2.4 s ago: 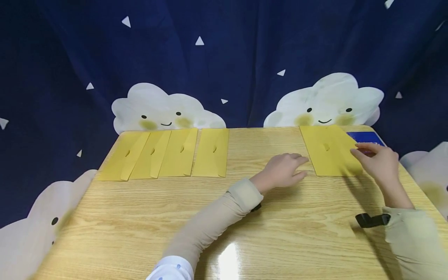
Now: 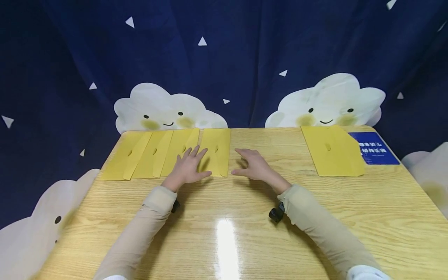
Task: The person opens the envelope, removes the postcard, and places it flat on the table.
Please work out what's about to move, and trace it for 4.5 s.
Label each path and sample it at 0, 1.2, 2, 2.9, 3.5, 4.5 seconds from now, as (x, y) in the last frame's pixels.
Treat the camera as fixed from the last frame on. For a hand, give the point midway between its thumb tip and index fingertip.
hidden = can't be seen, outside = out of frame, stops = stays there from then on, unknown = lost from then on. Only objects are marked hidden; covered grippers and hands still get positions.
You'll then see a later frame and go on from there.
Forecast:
yellow envelope: (214, 152) (215, 154) hidden (229, 168) (234, 175) (242, 185)
right hand: (236, 160) (226, 163) unknown

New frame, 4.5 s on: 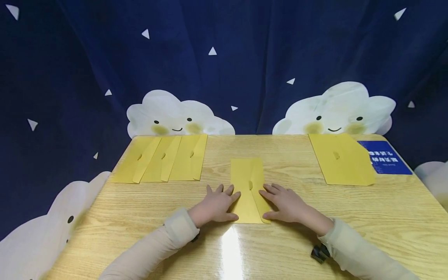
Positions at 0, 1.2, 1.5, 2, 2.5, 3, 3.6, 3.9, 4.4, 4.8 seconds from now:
yellow envelope: (249, 190) (256, 198) stops
left hand: (241, 205) (248, 208) (252, 194) (261, 190) stops
right hand: (263, 203) (272, 214) unknown

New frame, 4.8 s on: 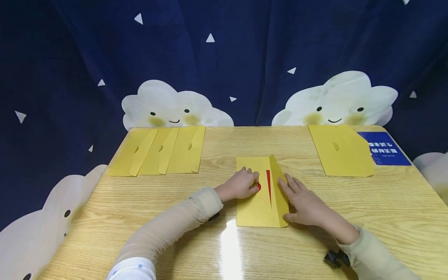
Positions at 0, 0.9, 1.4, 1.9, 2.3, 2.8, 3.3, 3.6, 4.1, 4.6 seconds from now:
red postcard with white text: (259, 187) (259, 187) (259, 187) (259, 187) (259, 187) (259, 187) (259, 187) (259, 187) (259, 187) (274, 183)
left hand: (259, 186) (260, 185) (264, 177) (259, 186) (258, 184) (267, 176) (271, 180) stops

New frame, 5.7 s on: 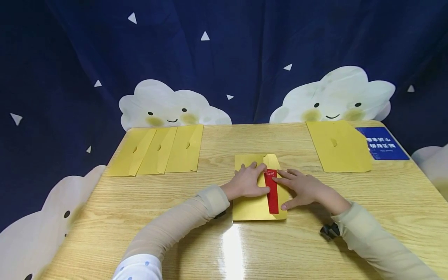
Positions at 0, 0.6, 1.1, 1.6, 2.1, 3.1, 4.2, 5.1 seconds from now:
red postcard with white text: (272, 191) (272, 192) (274, 192) (276, 191) (280, 188) (285, 185) (296, 183) (298, 183)
left hand: (270, 179) (270, 180) (270, 180) (270, 181) (270, 181) (270, 181) (269, 185) (250, 193)
right hand: (279, 193) (274, 189) (276, 190) (281, 189) (285, 185) (296, 178) (310, 182) (313, 184)

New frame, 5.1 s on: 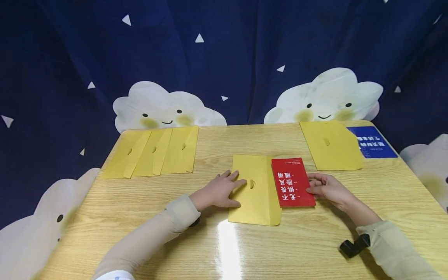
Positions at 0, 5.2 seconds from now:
yellow envelope: (253, 189) (349, 213)
left hand: (246, 192) (342, 228)

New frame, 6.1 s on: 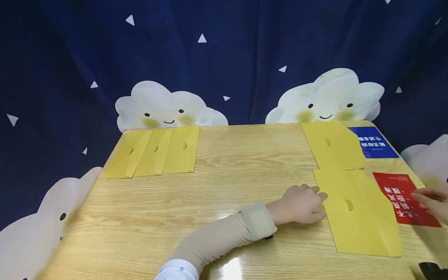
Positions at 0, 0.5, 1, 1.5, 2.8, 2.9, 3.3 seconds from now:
left hand: (327, 207) (297, 194) (264, 193) (237, 185) (187, 154) (185, 154) (183, 154)

